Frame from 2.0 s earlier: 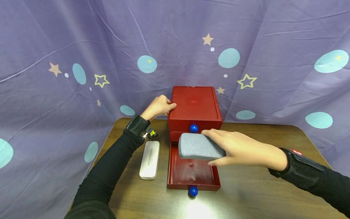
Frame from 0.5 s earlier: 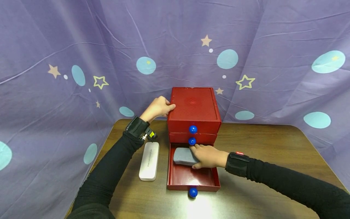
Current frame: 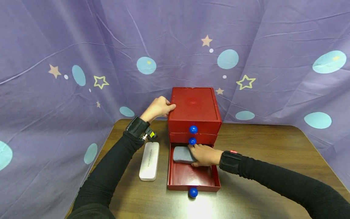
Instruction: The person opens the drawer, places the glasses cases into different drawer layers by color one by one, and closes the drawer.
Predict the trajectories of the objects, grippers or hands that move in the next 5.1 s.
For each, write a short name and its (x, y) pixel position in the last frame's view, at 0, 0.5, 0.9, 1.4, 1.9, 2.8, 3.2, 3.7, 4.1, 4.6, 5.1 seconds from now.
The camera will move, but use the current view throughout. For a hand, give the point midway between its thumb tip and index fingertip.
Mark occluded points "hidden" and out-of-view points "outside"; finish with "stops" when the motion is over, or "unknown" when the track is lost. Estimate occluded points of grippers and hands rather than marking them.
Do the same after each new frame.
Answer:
left hand: (177, 107) (177, 107) (177, 107) (177, 106) (177, 107) (167, 107) (161, 122) (155, 143) (154, 156) (155, 165) (153, 168)
right hand: (194, 158) (194, 157) (193, 155) (194, 155) (202, 158) (218, 108) (220, 108) (217, 112) stops

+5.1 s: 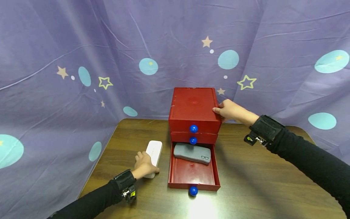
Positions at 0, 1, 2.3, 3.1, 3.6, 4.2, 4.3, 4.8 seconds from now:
white glasses case: (151, 159) (149, 154) (160, 150) (184, 162) (190, 167) (192, 167) stops
left hand: (155, 166) (150, 160) (161, 153) (185, 167) (191, 171) stops

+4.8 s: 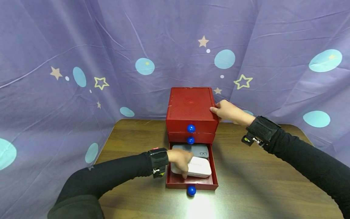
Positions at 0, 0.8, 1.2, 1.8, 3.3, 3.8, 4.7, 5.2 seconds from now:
left hand: (190, 172) (187, 174) (187, 174) (189, 174) (192, 169) (206, 174) (204, 202) (198, 205)

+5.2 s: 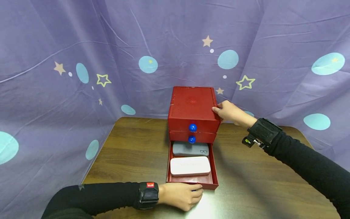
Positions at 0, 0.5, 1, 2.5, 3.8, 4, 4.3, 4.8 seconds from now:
white glasses case: (190, 166) (190, 166) (190, 165) (190, 150) (190, 145) (190, 144) hidden hidden
red drawer with blue knob: (192, 167) (192, 168) (192, 167) (191, 157) (191, 152) (191, 150) stops
left hand: (198, 204) (195, 201) (195, 200) (195, 176) (195, 164) (195, 162) (195, 161) (195, 157)

